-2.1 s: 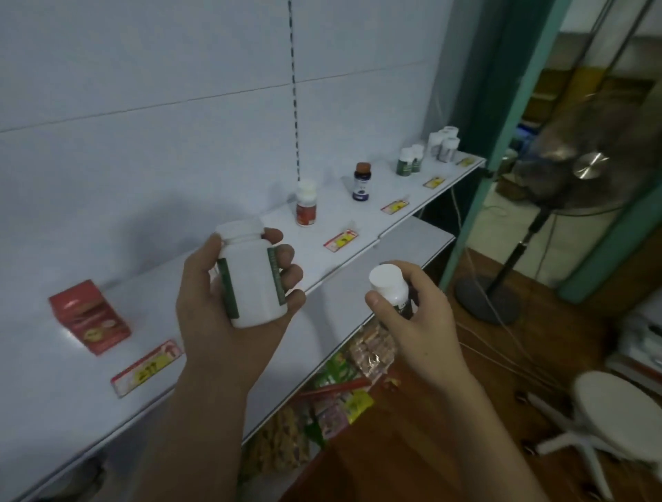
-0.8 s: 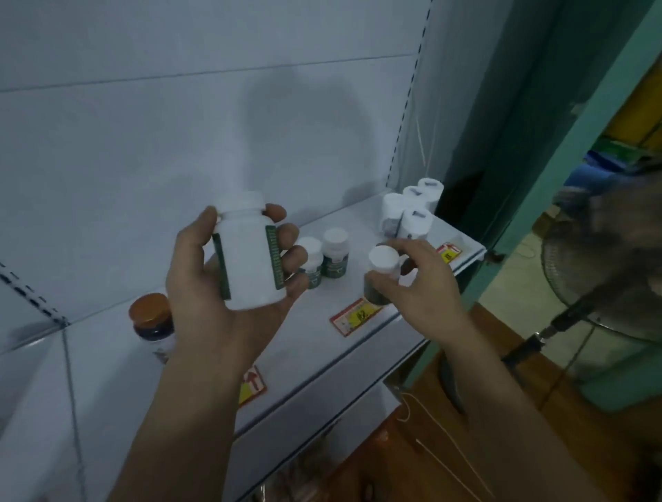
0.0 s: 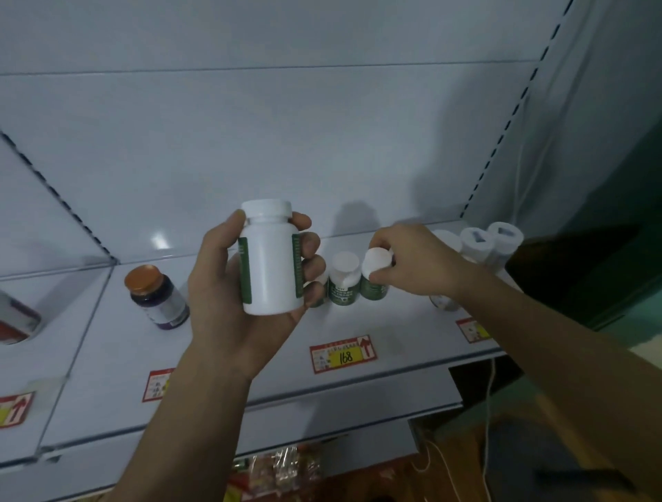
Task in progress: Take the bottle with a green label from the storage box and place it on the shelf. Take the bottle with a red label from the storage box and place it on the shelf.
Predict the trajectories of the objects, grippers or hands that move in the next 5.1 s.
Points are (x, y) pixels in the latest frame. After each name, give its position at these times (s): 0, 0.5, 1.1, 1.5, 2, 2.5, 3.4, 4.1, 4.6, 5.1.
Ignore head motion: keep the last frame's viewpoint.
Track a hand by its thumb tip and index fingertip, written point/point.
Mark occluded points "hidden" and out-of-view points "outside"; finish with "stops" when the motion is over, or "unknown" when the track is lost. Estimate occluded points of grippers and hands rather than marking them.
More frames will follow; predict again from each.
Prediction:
white bottle with green label: (271, 259) (307, 300) (329, 313) (329, 309) hidden hidden hidden hidden hidden hidden
white bottle with green label: (375, 273) (374, 268) (372, 260) hidden hidden hidden hidden hidden hidden hidden
left hand: (252, 215)/(310, 229) (291, 247)/(321, 256) (286, 342)/(276, 299) (285, 340)/(278, 300) (12, 413)/outside unknown
right hand: (373, 277)/(372, 257) (319, 271)/(297, 243) (335, 311)/(308, 292) (325, 295)/(302, 272) (104, 359)/(77, 321) outside unknown

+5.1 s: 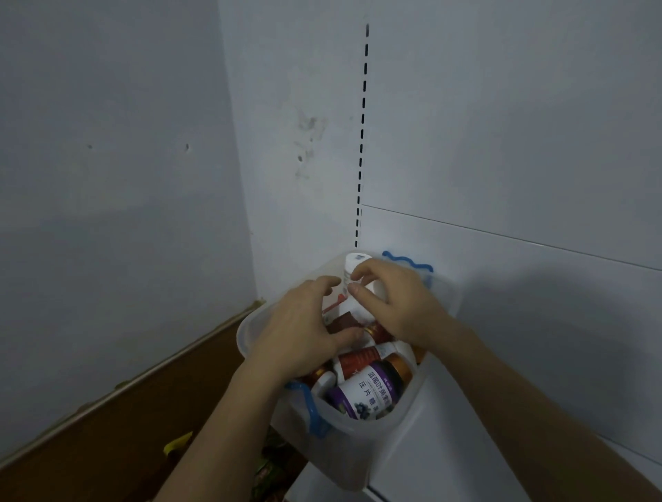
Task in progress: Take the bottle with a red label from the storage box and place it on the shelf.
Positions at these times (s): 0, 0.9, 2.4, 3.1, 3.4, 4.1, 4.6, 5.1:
white bottle with red heartbeat label: (359, 308) (310, 274) outside hidden hidden hidden hidden hidden
white bottle with red heartbeat label: hidden (348, 310) outside hidden hidden hidden hidden hidden
left hand: (367, 328)/(343, 272) (325, 280)/(311, 262) outside unknown
right hand: (352, 284)/(353, 277) (362, 296)/(359, 277) outside unknown

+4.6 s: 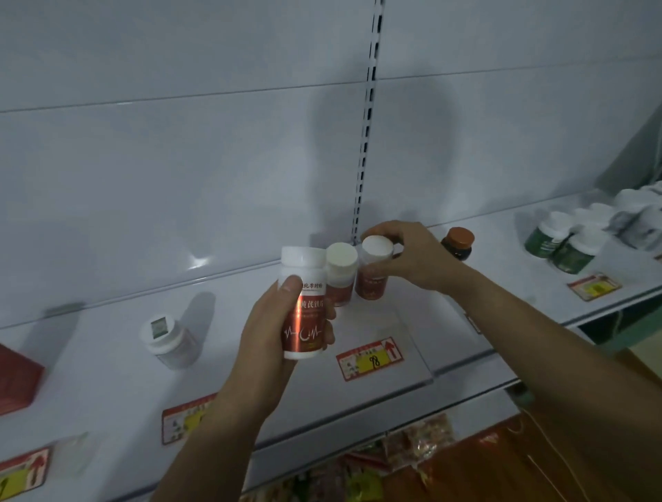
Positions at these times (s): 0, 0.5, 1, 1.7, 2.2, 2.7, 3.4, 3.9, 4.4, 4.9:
white bottle with red heartbeat label: (303, 302) (308, 297) (353, 307) (349, 309) (346, 303) (343, 318) stops
white bottle with red heartbeat label: (373, 267) (369, 266) (371, 248) (371, 248) (371, 248) (371, 248) hidden hidden hidden hidden
left hand: (297, 281)/(321, 283) (306, 278)/(326, 278) (382, 330)/(364, 285) (334, 373)/(300, 306) (330, 368)/(298, 302) (159, 338)/(113, 268) unknown
right hand: (363, 271)/(364, 239) (364, 275)/(358, 235) (354, 300)/(338, 274) (348, 307)/(335, 273) (345, 305)/(339, 262) (204, 301)/(205, 254) unknown

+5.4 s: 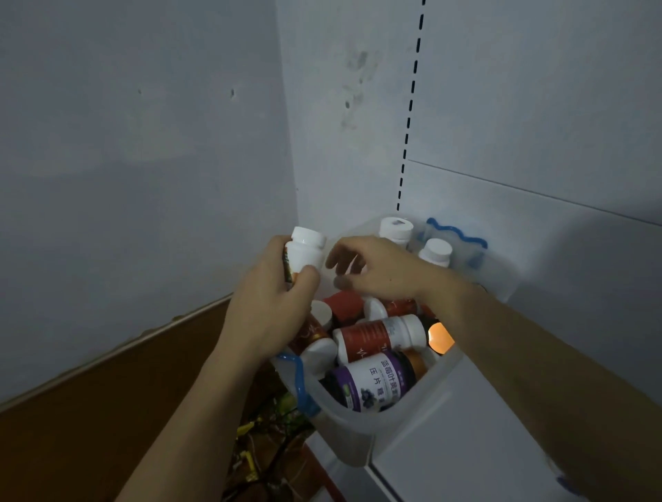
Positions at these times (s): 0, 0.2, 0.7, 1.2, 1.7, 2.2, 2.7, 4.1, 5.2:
small white bottle with orange-trimmed label: (303, 257) (299, 256) (288, 252) (331, 260) (546, 366) outside outside hidden hidden
dark bottle with red Fe label and white cap: hidden hidden (330, 282) (426, 233) outside hidden outside outside outside
left hand: (316, 268)/(309, 246) (314, 255)/(307, 249) (302, 245)/(303, 248) (332, 222)/(345, 231) (567, 316)/(648, 381) outside unknown
right hand: (334, 281)/(326, 265) (318, 326)/(300, 304) (332, 254)/(324, 234) (450, 187)/(421, 182) outside unknown

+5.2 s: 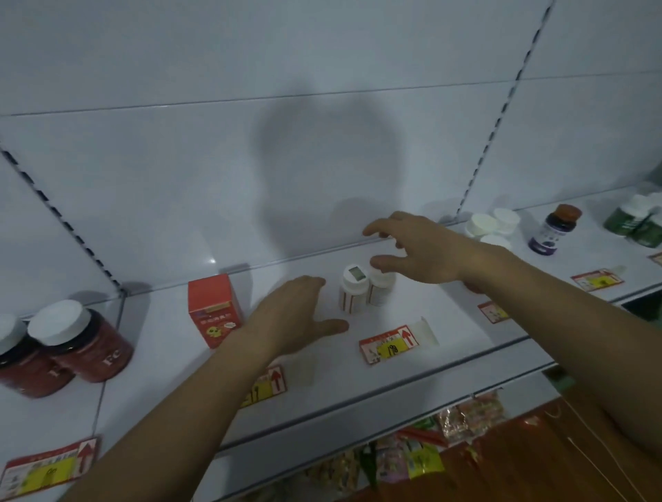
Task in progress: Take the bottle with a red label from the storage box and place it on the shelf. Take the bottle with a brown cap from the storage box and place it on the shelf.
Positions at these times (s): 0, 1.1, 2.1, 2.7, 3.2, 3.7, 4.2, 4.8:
wide white bottle with grey label: outside outside outside hidden hidden hidden outside (359, 393)
white bottle with green label: outside outside outside outside outside hidden outside (486, 466)
right hand: (371, 260)/(364, 233) outside outside unknown

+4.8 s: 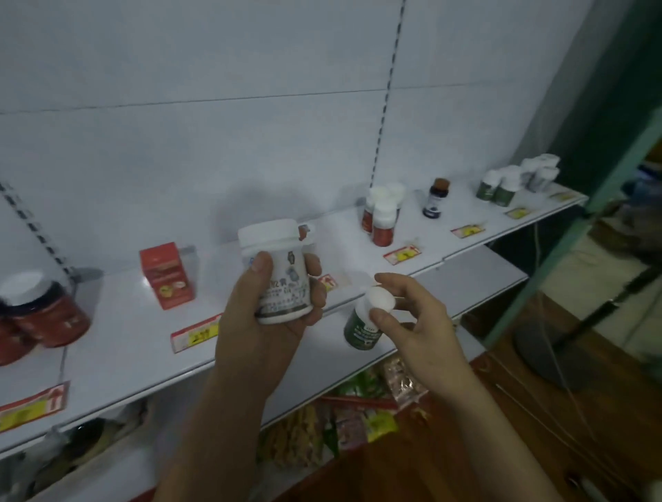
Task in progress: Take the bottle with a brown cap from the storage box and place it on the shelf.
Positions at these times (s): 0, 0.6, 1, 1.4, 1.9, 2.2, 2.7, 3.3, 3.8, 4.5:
wide white bottle with grey label: (276, 271) (472, 165) (512, 156) (543, 149) (538, 149) (537, 149) (578, 152) (606, 144) (575, 167) (578, 166)
white bottle with green label: (368, 319) (499, 247) (548, 212) (537, 186) (518, 188) stops
left hand: (277, 252)/(309, 239) (478, 154)/(483, 164) (518, 147)/(517, 157) (546, 142)/(534, 150) (536, 140)/(524, 148) (528, 141)/(527, 150) (573, 143)/(560, 154) (582, 188)/(559, 174) (553, 201)/(534, 195) (567, 181)/(544, 171)
right hand: (373, 310)/(375, 279) (506, 239)/(514, 220) (557, 203)/(561, 189) (545, 179)/(543, 167) (524, 182)/(521, 171) (538, 167)/(537, 158) (585, 142)/(575, 139) (608, 140)/(607, 132) (571, 168)/(569, 161) (567, 162)/(566, 156)

